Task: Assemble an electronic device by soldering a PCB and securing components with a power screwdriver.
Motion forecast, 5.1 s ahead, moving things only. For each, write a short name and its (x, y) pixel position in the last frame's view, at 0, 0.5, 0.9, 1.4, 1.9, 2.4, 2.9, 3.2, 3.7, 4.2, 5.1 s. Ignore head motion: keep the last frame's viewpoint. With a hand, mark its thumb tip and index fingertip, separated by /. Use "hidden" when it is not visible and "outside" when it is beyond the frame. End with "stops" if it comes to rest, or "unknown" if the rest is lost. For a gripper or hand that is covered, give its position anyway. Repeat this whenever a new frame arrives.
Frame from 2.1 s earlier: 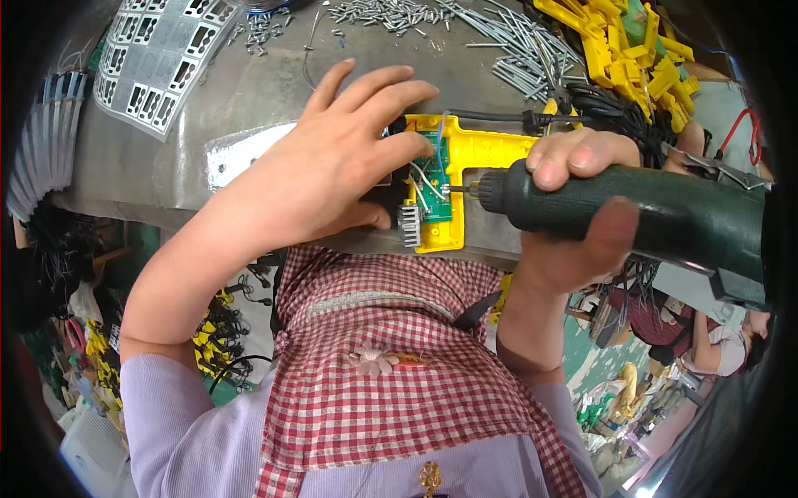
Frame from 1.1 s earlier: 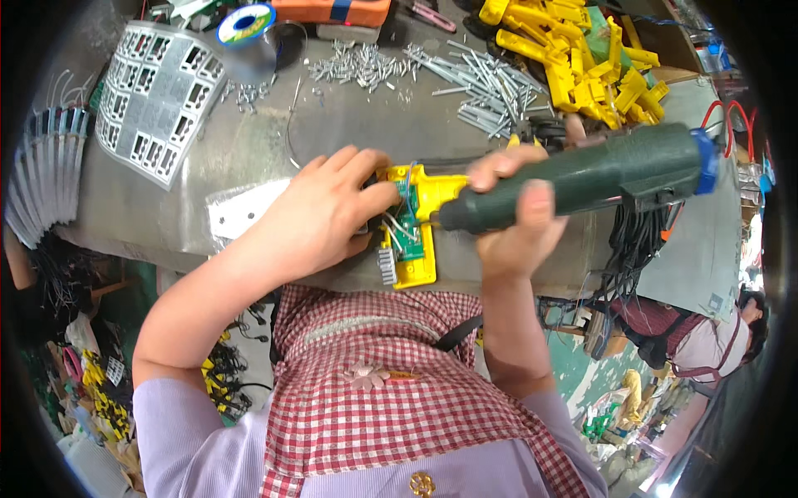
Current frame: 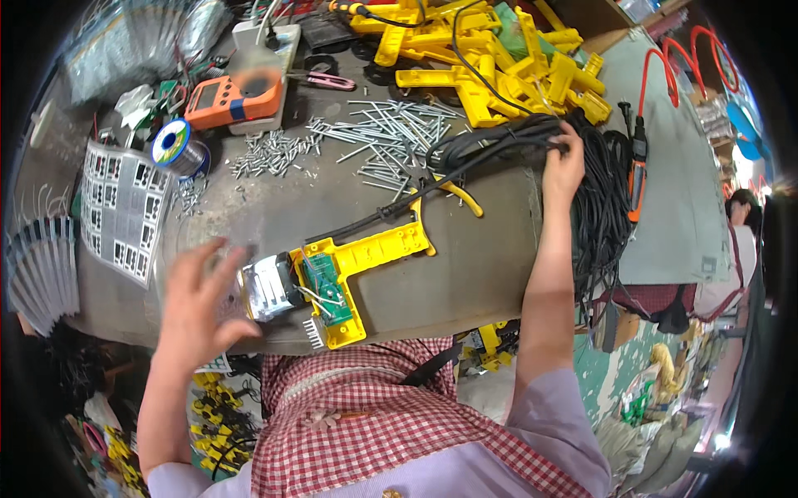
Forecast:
yellow heating tool with metal plate: (322, 280) (277, 308) (296, 306) (304, 302) (307, 296) (264, 266) (255, 273) stops
bundled black power cord with plug: (499, 143) (475, 190) (494, 188) (523, 211) (490, 224) (376, 161) (358, 123) (370, 153) (344, 95) stops
sheet of panel stickers: (125, 212) (125, 212) (125, 212) (125, 212) (125, 212) (125, 212) (125, 212) (125, 212) (113, 212) (84, 207) (108, 202)
gray control panel sticker: hidden hidden hidden hidden hidden hidden hidden hidden hidden (106, 222) (176, 151)
left hand: (261, 327)/(238, 253) (229, 333)/(229, 273) (248, 329)/(247, 274) (253, 329)/(251, 272) (255, 319)/(253, 286) (214, 273)/(217, 263) (242, 324)/(210, 264) (150, 275)/(134, 251) (86, 251)/(91, 248) (98, 232)/(103, 216) (105, 239)/(122, 250)
right hand: (557, 146)/(557, 132) (535, 178)/(531, 165) (514, 134)/(536, 130) (544, 136)/(539, 114) (501, 140)/(474, 103) (274, 89)/(277, 74) (278, 65)/(273, 57) (279, 69)/(273, 58) (121, 183)/(121, 163) (111, 223)/(110, 210) (189, 147)/(187, 135)

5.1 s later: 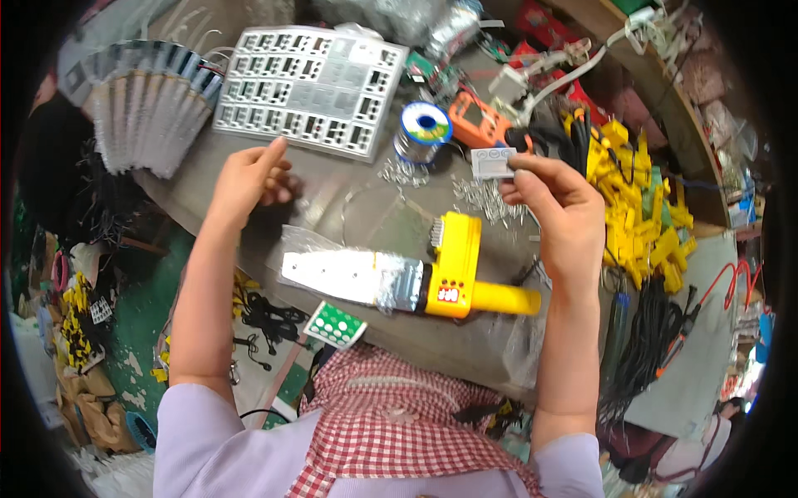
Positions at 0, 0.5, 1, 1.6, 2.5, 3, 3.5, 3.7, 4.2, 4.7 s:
bundled black power cord with plug: (574, 143) (574, 143) (574, 143) (574, 143) (574, 143) (574, 143) (574, 143) (529, 138) (531, 141) (555, 249)
gray control panel sticker: (494, 163) (470, 327) (456, 298) (454, 299) (452, 295) (452, 293) (445, 295) (443, 296) (442, 295) (449, 288)
left hand: (283, 140)/(286, 163) (427, 339)/(438, 290) (413, 324)/(420, 267) (412, 327)/(421, 272) (402, 322)/(433, 288) (408, 321)/(439, 281) (405, 321)/(440, 286) (403, 322)/(438, 288) (399, 323)/(433, 288) (412, 313)/(417, 250)
right hand: (518, 177)/(510, 161) (477, 333)/(485, 320) (468, 293)/(495, 258) (464, 295)/(491, 261) (480, 321)/(467, 291) (490, 302)/(475, 279) (543, 142)/(539, 117) (530, 133)/(525, 120) (532, 128)/(523, 123) (528, 121)/(526, 119)

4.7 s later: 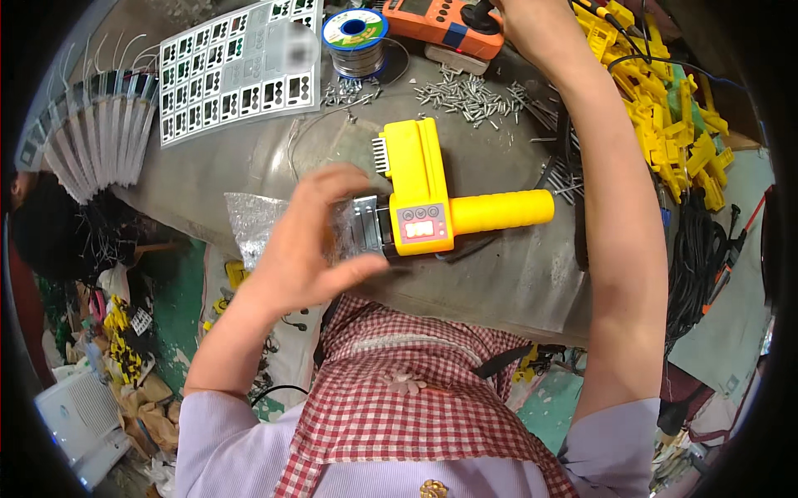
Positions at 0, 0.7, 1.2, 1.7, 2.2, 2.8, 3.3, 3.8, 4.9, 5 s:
yellow heating tool with metal plate: (418, 214) (439, 251) (446, 276) (446, 274) (448, 274) (448, 273) (458, 270) (457, 275) (452, 262) (448, 265)
bundled black power cord with plug: (564, 156) (653, 319) (633, 316) stops
left hand: (382, 262)/(369, 184) (349, 238)/(381, 209) (397, 284)/(434, 215) (409, 287)/(427, 211) (405, 283)/(436, 209) (405, 287)/(435, 216) (410, 285)/(437, 263) (488, 267)/(526, 232) (474, 326)/(493, 284) (478, 328)/(500, 282)
right hand: (494, 4)/(493, 4) (738, 284)/(741, 273) (489, 274)/(495, 256) (454, 247)/(457, 232) (446, 290)/(456, 262) (446, 277)/(452, 260) (463, 295)/(460, 279) (558, 292)/(568, 272) (667, 194)/(663, 192) (668, 184)/(666, 180)

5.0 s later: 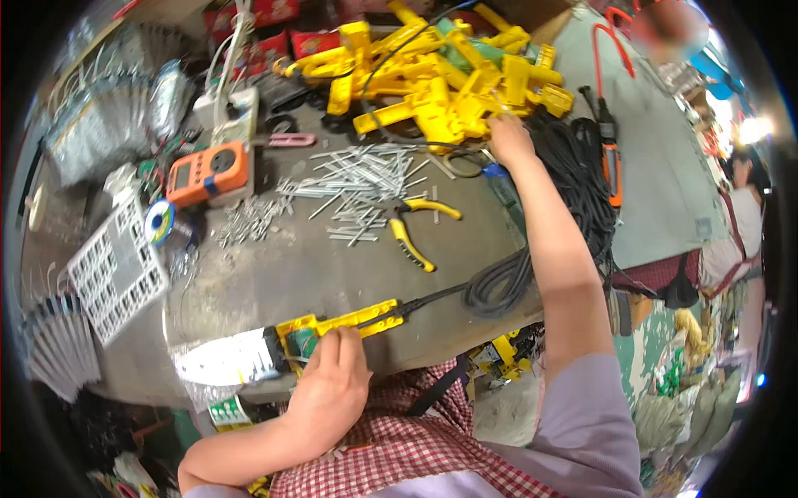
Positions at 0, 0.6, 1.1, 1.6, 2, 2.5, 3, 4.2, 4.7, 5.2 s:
yellow heating tool with metal plate: (299, 346) (294, 343) (295, 344) (260, 366) (272, 347) (264, 343) (272, 334) (287, 336) stops
yellow plastic housing cover: (471, 122) (405, 193) (387, 318) (328, 347) (298, 345) (291, 337) (311, 356) (305, 343) stops
short silver screw: hidden hidden hidden hidden hidden hidden hidden hidden (363, 334) (353, 385)
left hand: (363, 378)/(350, 335) (362, 369)/(352, 331) (362, 368)/(352, 329) (276, 364)/(275, 342) (327, 392)/(309, 357) (420, 363)/(399, 286) (372, 316)/(344, 254) (223, 238)/(223, 229) (222, 245)/(224, 242) (218, 238)/(212, 231)
right hand: (493, 127)/(492, 124) (453, 196)/(462, 164) (408, 306)/(385, 262) (374, 325)/(347, 290) (315, 349)/(306, 283) (322, 320)/(309, 272) (369, 317)/(355, 300) (280, 225)/(276, 221) (367, 338)/(359, 325) (357, 395)/(350, 385)

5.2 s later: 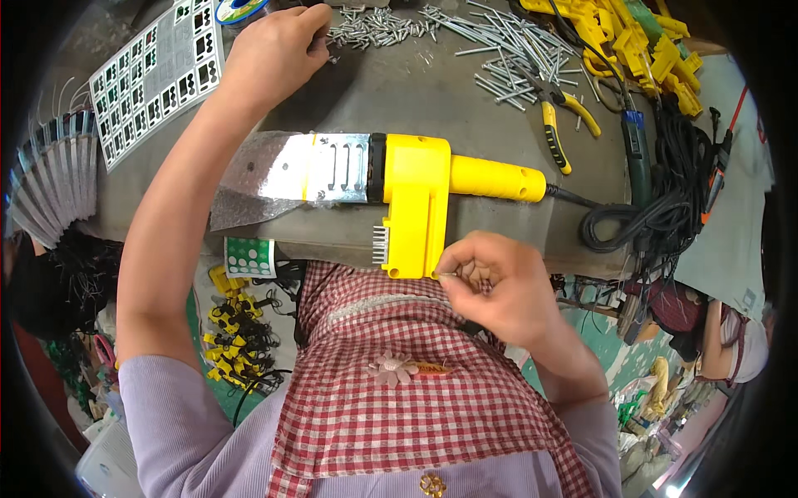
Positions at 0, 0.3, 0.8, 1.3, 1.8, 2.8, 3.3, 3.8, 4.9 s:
yellow heating tool with metal plate: (403, 181) (403, 181) (403, 181) (403, 181) (403, 181) (403, 181) (398, 171) (383, 186) (383, 186)
yellow plastic housing cover: (420, 195) (420, 195) (420, 195) (420, 195) (420, 195) (420, 195) (415, 196) (401, 203) (401, 203)
long silver screw: hidden hidden hidden hidden hidden hidden hidden (513, 94) (443, 198)
left hand: (317, 43)/(313, 32) (370, 212)/(382, 189) (382, 292)/(392, 275) (433, 208)/(439, 139) (288, 51)/(297, 41) (518, 177)/(512, 165) (493, 217)/(510, 193) (475, 48)/(477, 35) (466, 140)/(476, 128)
right hand: (444, 288)/(441, 273) (457, 278)/(457, 264) (434, 133)/(411, 95) (462, 49)/(453, 38) (491, 65)/(486, 55) (535, 207)/(541, 188) (516, 114)/(517, 101) (523, 99)/(522, 90) (466, 225)/(465, 203)

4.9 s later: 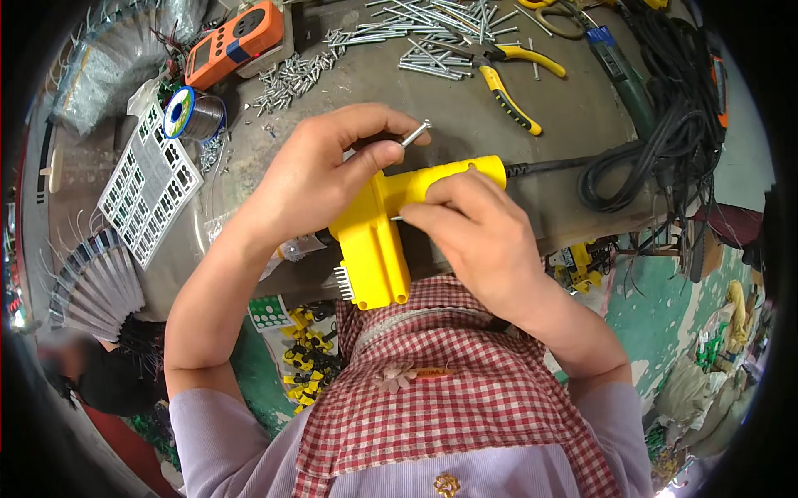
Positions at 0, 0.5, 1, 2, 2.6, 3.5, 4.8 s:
dark green power screwdriver: (621, 77) (621, 77) (630, 84) (644, 141) (635, 75) (663, 94) (706, 192)
yellow heating tool with metal plate: (362, 218) (360, 221) (361, 233) (376, 238) (368, 236) (376, 221) (401, 197)
bundled black power cord with plug: (636, 168) (594, 189) (617, 227) hidden hidden hidden hidden
yellow plastic housing cover: (372, 234) (378, 236) (376, 254) (391, 256) (389, 259) (390, 249) (425, 224)
long silver screw: (415, 134) (423, 163) hidden hidden hidden hidden hidden
left hand: (398, 153)/(410, 133) (392, 181)/(424, 158) (386, 231)/(396, 180) (452, 237)/(458, 189) (447, 231)/(458, 181) (453, 221)/(455, 183) (468, 185)/(471, 141)
right hand: (432, 235)/(421, 215) (590, 125)/(596, 113) (635, 112)/(654, 83) (578, 231)/outside (715, 106)/outside (517, 154)/(531, 40) (580, 210)/(577, 127)

